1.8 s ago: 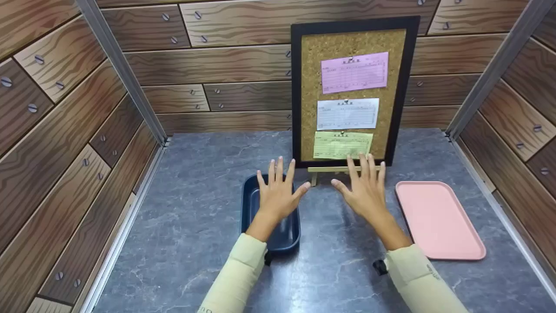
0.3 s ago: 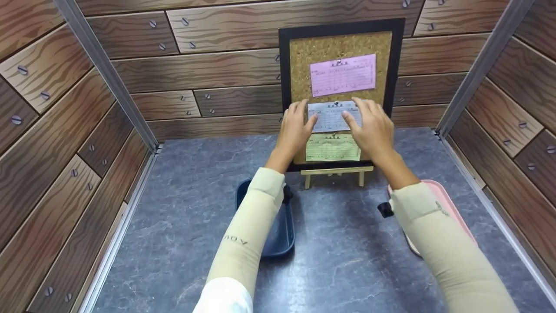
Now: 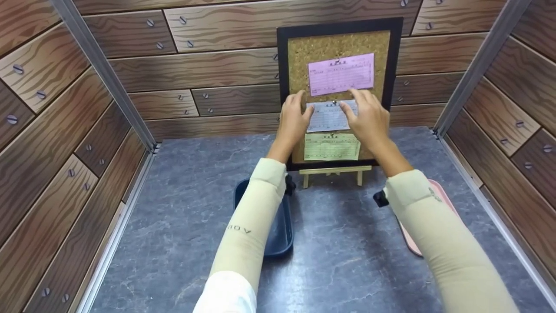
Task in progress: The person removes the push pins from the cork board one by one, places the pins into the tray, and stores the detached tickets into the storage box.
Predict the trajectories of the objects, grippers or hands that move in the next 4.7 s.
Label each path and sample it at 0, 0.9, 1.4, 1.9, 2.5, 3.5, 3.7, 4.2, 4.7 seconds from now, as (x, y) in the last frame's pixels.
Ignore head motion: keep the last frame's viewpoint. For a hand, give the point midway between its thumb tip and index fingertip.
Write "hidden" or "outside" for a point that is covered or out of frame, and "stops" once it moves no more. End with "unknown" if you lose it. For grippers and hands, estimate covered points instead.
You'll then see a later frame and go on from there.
pink paper ticket: (341, 75) (341, 74) (340, 74) (340, 74) (341, 75) (341, 75) (341, 75) (339, 76) (326, 80)
small metal push pin: (337, 60) (337, 60) (338, 62) (337, 61) (337, 61) (337, 62) (336, 63) (339, 66) (352, 80)
left hand: (317, 104) (320, 95) (319, 92) (318, 94) (319, 96) (319, 96) (319, 96) (318, 98) (309, 107)
right hand: (349, 104) (348, 80) (344, 71) (343, 69) (345, 68) (344, 69) (343, 70) (347, 73) (356, 87)

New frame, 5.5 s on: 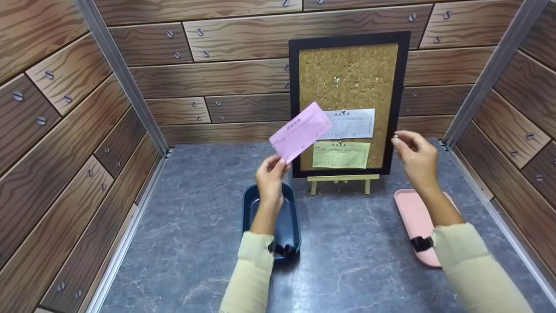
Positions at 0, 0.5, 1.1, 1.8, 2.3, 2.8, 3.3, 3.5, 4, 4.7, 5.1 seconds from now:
pink paper ticket: (301, 132) (282, 162) (270, 197) (268, 220) (267, 207) stops
small metal push pin: (395, 136) (413, 165) (428, 208) (426, 226) (420, 231) (420, 231) (420, 231) (420, 231) hidden hidden hidden
left hand: (292, 163) (277, 193) (271, 223) (272, 237) (280, 238) (291, 217) (305, 187) (311, 171) (319, 148) (323, 134) (324, 131)
right hand: (399, 142) (417, 170) (431, 208) (431, 228) (434, 231) (435, 222) (424, 199) (412, 186) (382, 158) (361, 126) (354, 119)

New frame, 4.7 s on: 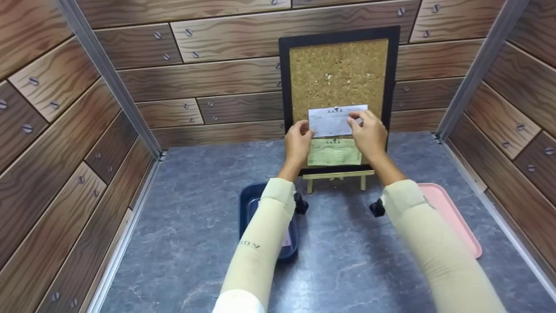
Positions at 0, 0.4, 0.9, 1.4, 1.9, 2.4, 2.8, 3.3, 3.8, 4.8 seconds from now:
white paper ticket: (337, 121) (336, 121) (337, 121) (337, 121) (339, 121) (338, 121) (338, 121) (337, 121) (337, 122) (317, 147)
small metal push pin: (336, 109) (336, 109) (335, 109) (335, 109) (335, 109) (334, 109) (334, 110) (334, 110) (334, 112) (391, 160)
left hand: (317, 131) (318, 128) (317, 129) (318, 127) (318, 131) (318, 130) (318, 129) (318, 129) (318, 129) (296, 156)
right hand: (354, 123) (347, 116) (343, 115) (344, 114) (344, 114) (343, 115) (343, 115) (342, 115) (342, 117) (395, 164)

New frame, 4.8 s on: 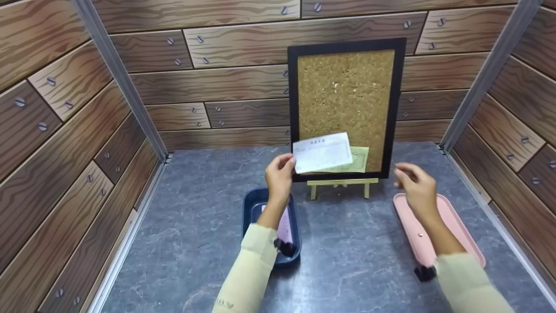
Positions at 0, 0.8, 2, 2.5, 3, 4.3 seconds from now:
white paper ticket: (322, 153) (277, 189) (262, 219) (267, 223) stops
small metal push pin: (395, 168) (425, 208) (432, 229) (429, 236) stops
left hand: (301, 162) (267, 207) (264, 232) (273, 233) (288, 215) (314, 175)
right hand: (400, 173) (429, 210) (435, 231) (442, 235) (438, 224) (379, 176)

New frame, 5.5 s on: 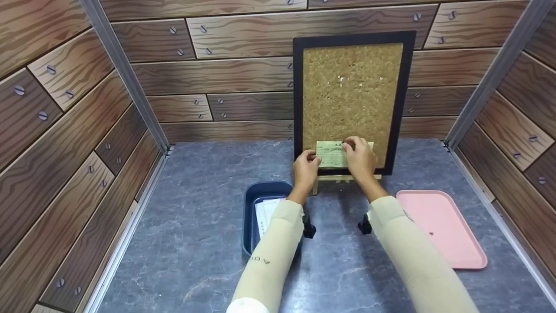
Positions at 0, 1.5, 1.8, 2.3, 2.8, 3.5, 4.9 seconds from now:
green paper ticket: (343, 155) (344, 154) (344, 155) (343, 155) (339, 153) (333, 155) (268, 208)
small metal push pin: (343, 143) (342, 143) (341, 143) (341, 144) (338, 148) (353, 157) (439, 215)
left hand: (325, 159) (324, 158) (325, 158) (325, 157) (321, 158) (314, 164) (260, 227)
right hand: (350, 147) (349, 147) (349, 148) (348, 148) (346, 152) (358, 162) (438, 214)

